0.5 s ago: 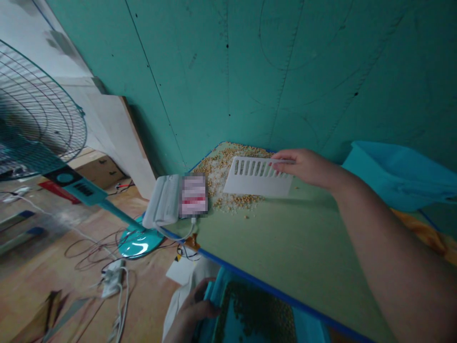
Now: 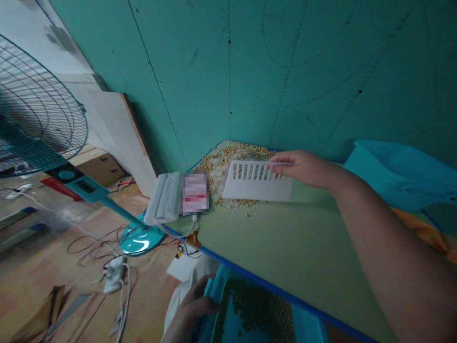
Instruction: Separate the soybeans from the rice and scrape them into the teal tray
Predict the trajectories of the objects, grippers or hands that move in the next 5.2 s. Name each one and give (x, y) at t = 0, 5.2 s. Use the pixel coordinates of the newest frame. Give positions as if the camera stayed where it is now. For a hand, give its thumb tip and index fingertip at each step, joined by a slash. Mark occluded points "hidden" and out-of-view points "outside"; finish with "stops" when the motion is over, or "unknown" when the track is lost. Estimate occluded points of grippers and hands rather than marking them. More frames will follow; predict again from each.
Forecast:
white slotted plastic scraper: (259, 180) (299, 191)
right hand: (270, 170)/(265, 170) (309, 175)/(306, 173)

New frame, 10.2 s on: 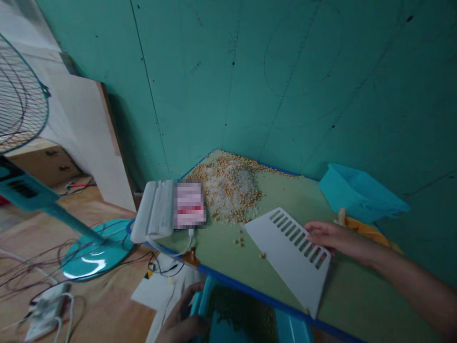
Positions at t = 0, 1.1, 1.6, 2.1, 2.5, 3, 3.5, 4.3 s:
white slotted plastic scraper: (294, 255) (277, 305) (288, 255) (272, 281) (297, 265) (288, 240) (252, 245) (256, 266)
teal tray with beans: (246, 317) (212, 323) (221, 318) (213, 321) (227, 319) (221, 317) (173, 328) (178, 332)
left hand: (206, 321)/(205, 292) (194, 306)/(192, 278) (186, 309)/(185, 284) (189, 316)/(185, 287) (192, 318)/(191, 292) (181, 334)/(185, 301) (136, 324)/(151, 292) (153, 314)/(164, 282)
right hand: (304, 237)/(303, 240) (306, 289)/(293, 289) (301, 232)/(292, 232) (293, 259)/(286, 263) (309, 244)/(305, 247) (297, 218)/(293, 215) (258, 215)/(255, 217) (265, 237)/(266, 238)

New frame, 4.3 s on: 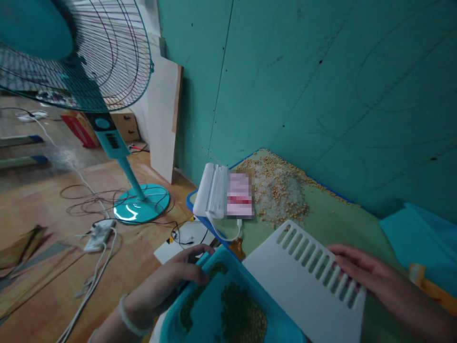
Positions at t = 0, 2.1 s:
white slotted plastic scraper: (308, 281) (319, 236)
teal tray with beans: (227, 308) (273, 324)
left hand: (206, 280)/(215, 255) (235, 294)/(231, 281)
right hand: (332, 257)/(321, 256) (369, 257)/(359, 252)

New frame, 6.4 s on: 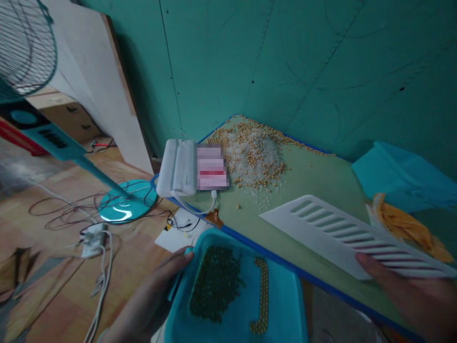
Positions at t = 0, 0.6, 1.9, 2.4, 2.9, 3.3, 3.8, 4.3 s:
white slotted plastic scraper: (343, 238) (296, 240) (299, 231) (319, 192) (314, 193) (317, 195) (312, 195) (316, 208)
teal tray with beans: (237, 293) (230, 288) (238, 272) (240, 271) (237, 269) (239, 271) (240, 274) (240, 276)
left hand: (200, 257)/(203, 246) (195, 251)/(198, 245) (192, 238)/(193, 224) (201, 247)/(199, 248) (203, 247)/(199, 252) (200, 246)/(200, 249) (200, 247)/(197, 253) (202, 249)/(201, 250)
right hand: (352, 255)/(351, 231) (305, 251)/(294, 247) (332, 248)/(308, 225) (329, 199)/(322, 200) (325, 204)/(318, 201) (328, 206)/(321, 205) (325, 207)/(315, 208) (331, 220)/(321, 221)

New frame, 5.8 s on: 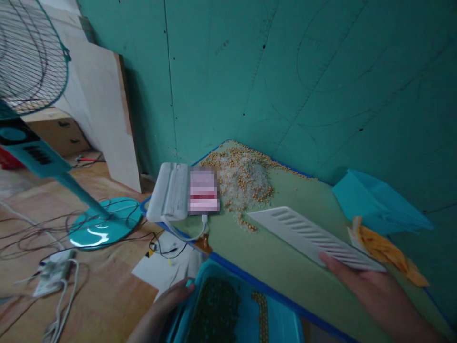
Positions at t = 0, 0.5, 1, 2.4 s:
white slotted plastic scraper: (311, 239) (299, 236) (298, 227) (296, 241)
right hand: (325, 255)/(313, 253) (312, 249)/(304, 250) (313, 239)/(307, 244) (309, 255)/(302, 256)

